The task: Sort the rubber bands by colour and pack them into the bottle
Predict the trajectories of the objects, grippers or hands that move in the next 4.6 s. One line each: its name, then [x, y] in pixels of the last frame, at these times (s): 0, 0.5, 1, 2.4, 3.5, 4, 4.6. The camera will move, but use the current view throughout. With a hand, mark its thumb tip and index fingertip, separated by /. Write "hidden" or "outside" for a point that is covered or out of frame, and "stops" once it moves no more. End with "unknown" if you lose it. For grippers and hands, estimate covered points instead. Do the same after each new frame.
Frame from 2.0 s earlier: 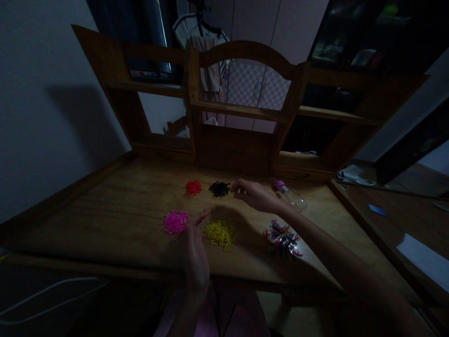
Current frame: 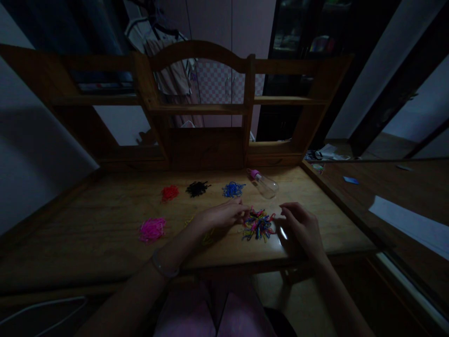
red rubber band: [246, 213] [213, 213] hidden hidden hidden hidden hidden
left hand: [243, 220]/[247, 222] [208, 210]/[206, 212] unknown
right hand: [285, 209]/[282, 208] [285, 210]/[281, 209] [284, 211]/[280, 210] [287, 214]/[285, 215] [193, 173]/[191, 172] [267, 214]/[259, 208] [244, 214]/[242, 208]

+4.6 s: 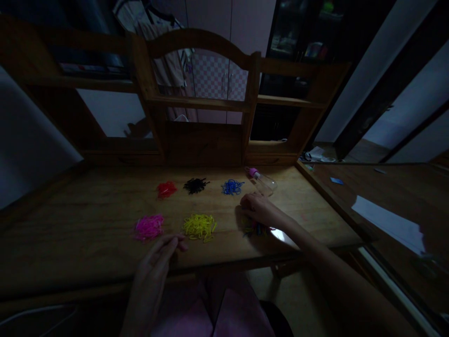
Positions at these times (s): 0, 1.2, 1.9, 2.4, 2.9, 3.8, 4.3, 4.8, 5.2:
right hand: [244, 211]/[242, 205] [256, 195]/[251, 194] [274, 220]/[270, 217] [262, 210]/[255, 210] [248, 209]/[251, 209] [252, 213]/[257, 216] [258, 210]/[260, 210] [255, 216]/[254, 213] [256, 219]/[253, 222]

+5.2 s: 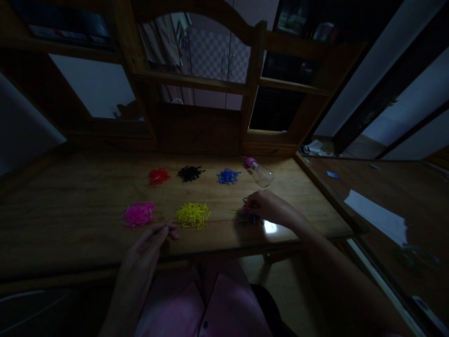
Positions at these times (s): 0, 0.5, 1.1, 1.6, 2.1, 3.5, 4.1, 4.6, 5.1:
small bunch of pink rubber bands: [247, 207] [251, 205] [255, 204] [261, 206] [258, 207] [248, 231] [215, 230] [114, 220] hidden
left hand: [171, 232]/[170, 227] [171, 232]/[171, 228] [252, 211]/[253, 201] [254, 212]/[259, 208] [252, 214]/[259, 206] [249, 214]/[261, 203] [215, 222]/[228, 203] [87, 210]/[109, 190] unknown
right hand: [251, 209]/[248, 212] [253, 206]/[252, 209] [256, 207]/[257, 210] [263, 209]/[261, 211] [259, 206]/[259, 211] [279, 204]/[272, 203] [280, 197]/[277, 198] stops

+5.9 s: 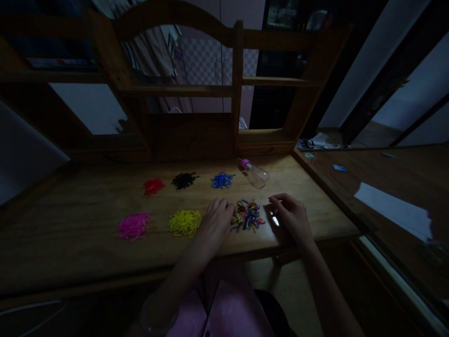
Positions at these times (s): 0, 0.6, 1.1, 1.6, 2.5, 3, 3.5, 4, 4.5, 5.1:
small bunch of blue rubber bands: hidden hidden hidden hidden hidden [210, 218] [213, 217] [213, 218] [212, 218] [219, 221]
left hand: [233, 217]/[236, 218] [231, 208]/[237, 208] [247, 209]/[252, 211] [229, 214]/[228, 209] [216, 214]/[217, 207] [211, 213]/[216, 203] [207, 211]/[215, 199] stops
right hand: [274, 199]/[271, 201] [274, 199]/[271, 201] [274, 199]/[271, 201] [261, 209]/[257, 206] [248, 198]/[246, 199] [216, 217]/[209, 217] [236, 227]/[229, 228] [253, 212]/[250, 210] [253, 220]/[241, 222] [245, 213]/[243, 212]

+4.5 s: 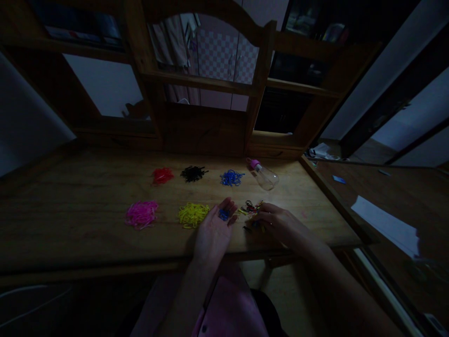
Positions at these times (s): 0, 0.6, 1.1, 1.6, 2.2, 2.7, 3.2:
small bunch of blue rubber bands: [224, 214] [231, 218] [235, 222] hidden hidden hidden hidden
left hand: [220, 207]/[227, 197] [223, 207]/[231, 197] [232, 213]/[238, 198] [223, 152]/[235, 157] [253, 205]/[256, 205] [250, 203]/[247, 206] [249, 204]/[246, 205]
right hand: [263, 220]/[251, 221] [259, 213]/[256, 211] [273, 196]/[266, 192] [285, 206]/[279, 207] stops

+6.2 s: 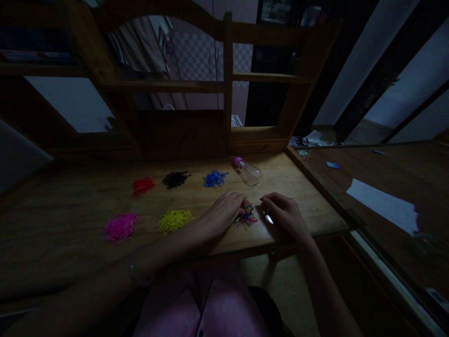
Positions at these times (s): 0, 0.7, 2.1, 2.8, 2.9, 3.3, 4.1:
left hand: [247, 210]/[246, 211] [245, 201]/[241, 202] [232, 205]/[233, 206] [235, 196]/[230, 210] [234, 196]/[230, 209] [229, 217]/[235, 211] [239, 209]/[244, 205]
right hand: [266, 199]/[262, 202] [259, 209]/[255, 206] [259, 209]/[254, 206] [248, 213]/[246, 213] [250, 211]/[248, 212] [252, 208]/[250, 209] [252, 208]/[249, 206]

